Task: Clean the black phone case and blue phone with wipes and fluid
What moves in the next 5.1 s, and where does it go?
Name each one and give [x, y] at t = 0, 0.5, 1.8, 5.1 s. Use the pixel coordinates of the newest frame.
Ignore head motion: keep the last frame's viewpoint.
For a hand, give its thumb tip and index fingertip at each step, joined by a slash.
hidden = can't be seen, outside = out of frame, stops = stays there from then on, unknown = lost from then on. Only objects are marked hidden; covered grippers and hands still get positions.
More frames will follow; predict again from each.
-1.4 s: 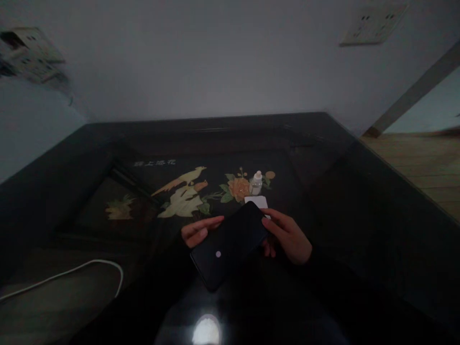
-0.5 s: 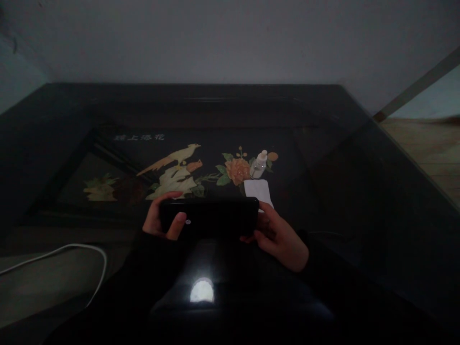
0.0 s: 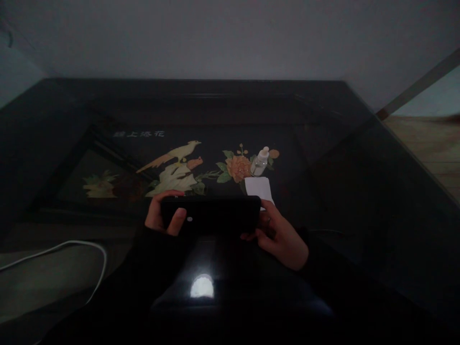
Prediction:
black phone case: [210, 216] [209, 214] [215, 219] [230, 233]
blue phone: [210, 217] [209, 215] [215, 221] [232, 232]
left hand: [185, 207]/[181, 196] [185, 197]/[184, 189] [194, 204]/[193, 195] unknown
right hand: [257, 236]/[248, 205] [254, 240]/[246, 206] [263, 226]/[247, 214] [288, 208]/[266, 184]

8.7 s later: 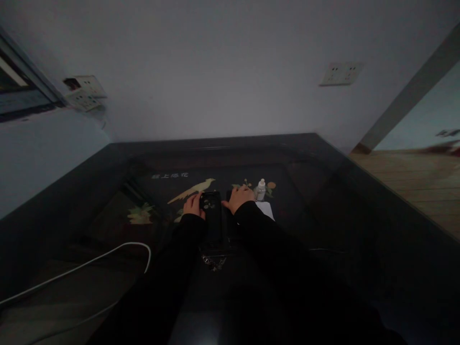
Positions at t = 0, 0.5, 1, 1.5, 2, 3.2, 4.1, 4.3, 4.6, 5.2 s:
blue phone: [236, 217] [258, 204] stops
white dropper cap: [262, 183] [262, 183] [262, 183] [263, 180] [262, 180] [284, 160] [278, 170] [274, 169] [271, 171] [268, 177]
left hand: [200, 211]/[199, 193] [206, 207]/[204, 190] [265, 193]/[259, 180] [264, 191]/[260, 183] [265, 191]/[259, 185] stops
right hand: [231, 197]/[235, 191] [252, 201]/[251, 198] [276, 219]/[268, 212] [266, 176]/[271, 176] [261, 179]/[261, 175] [284, 157]/[285, 156] [276, 169]/[276, 169] [275, 166]/[275, 166] [271, 169]/[270, 169] [261, 176]/[269, 182]

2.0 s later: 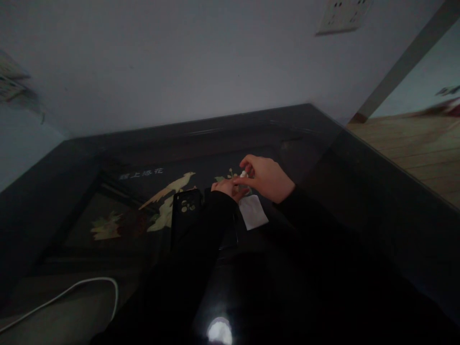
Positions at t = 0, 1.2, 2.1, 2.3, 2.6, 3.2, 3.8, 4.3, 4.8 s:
white wipe: [253, 212] [253, 212] [253, 212] [253, 212] [253, 212] [253, 212] [248, 213] [245, 218] [242, 224]
white dropper cap: [244, 174] [265, 149] [258, 165] [253, 164] [251, 167] [247, 174] [244, 180] stops
left hand: [247, 190]/[241, 181] [248, 190]/[243, 180] [245, 189]/[241, 180] [246, 190]/[243, 182] [246, 190]/[243, 181] [248, 192]/[241, 184] [232, 198]/[229, 176] [224, 231]/[221, 205] [224, 223]/[225, 223]
right hand: [239, 177]/[240, 170] [263, 149]/[264, 146] [253, 167]/[254, 166] [252, 162]/[253, 162] [248, 165]/[248, 165] [237, 174]/[251, 179] [246, 227]/[255, 216] [251, 230]/[250, 218] [238, 236]/[243, 225]

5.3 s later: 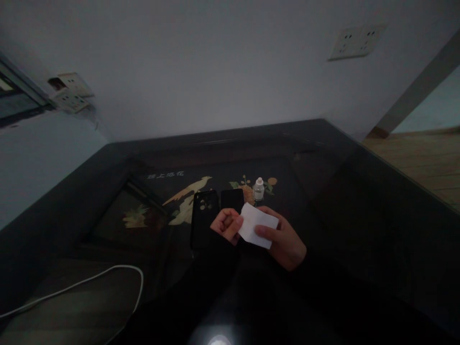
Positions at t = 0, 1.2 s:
left hand: [244, 217]/[237, 218] [193, 206]/[186, 209]
right hand: [257, 231]/[256, 218] [253, 220]/[253, 216]

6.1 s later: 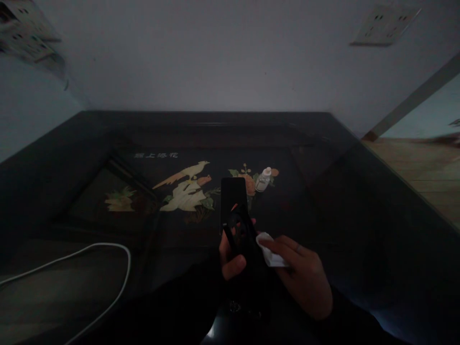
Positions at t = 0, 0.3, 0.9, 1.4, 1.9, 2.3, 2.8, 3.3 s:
black phone case: [249, 257] [248, 253] [246, 253] [242, 251] [242, 249] stops
white wipe: [272, 251] [257, 223] [270, 255] [266, 251] [252, 253] [246, 243] [269, 275] [254, 251]
left hand: [243, 256]/[244, 220] [244, 258]/[240, 214] [239, 251]/[232, 212] stops
right hand: [279, 253]/[258, 242] [260, 229]/[246, 220] [274, 260]/[257, 249] [261, 254]/[252, 252] [242, 250]/[240, 254] [236, 243]/[236, 250] [262, 280]/[257, 283] [246, 255]/[246, 260]

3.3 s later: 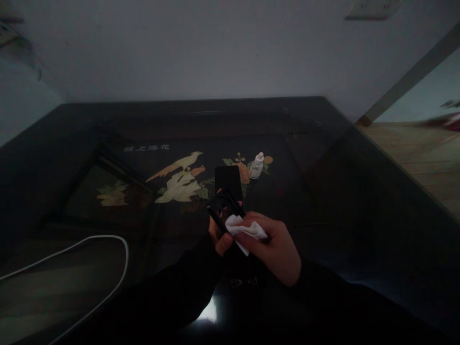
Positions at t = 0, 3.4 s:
black phone case: [237, 230] [238, 243]
white wipe: [245, 231] [231, 294]
left hand: [228, 236]/[223, 197] [226, 209]/[258, 213]
right hand: [236, 235]/[237, 240] [229, 266]/[225, 272]

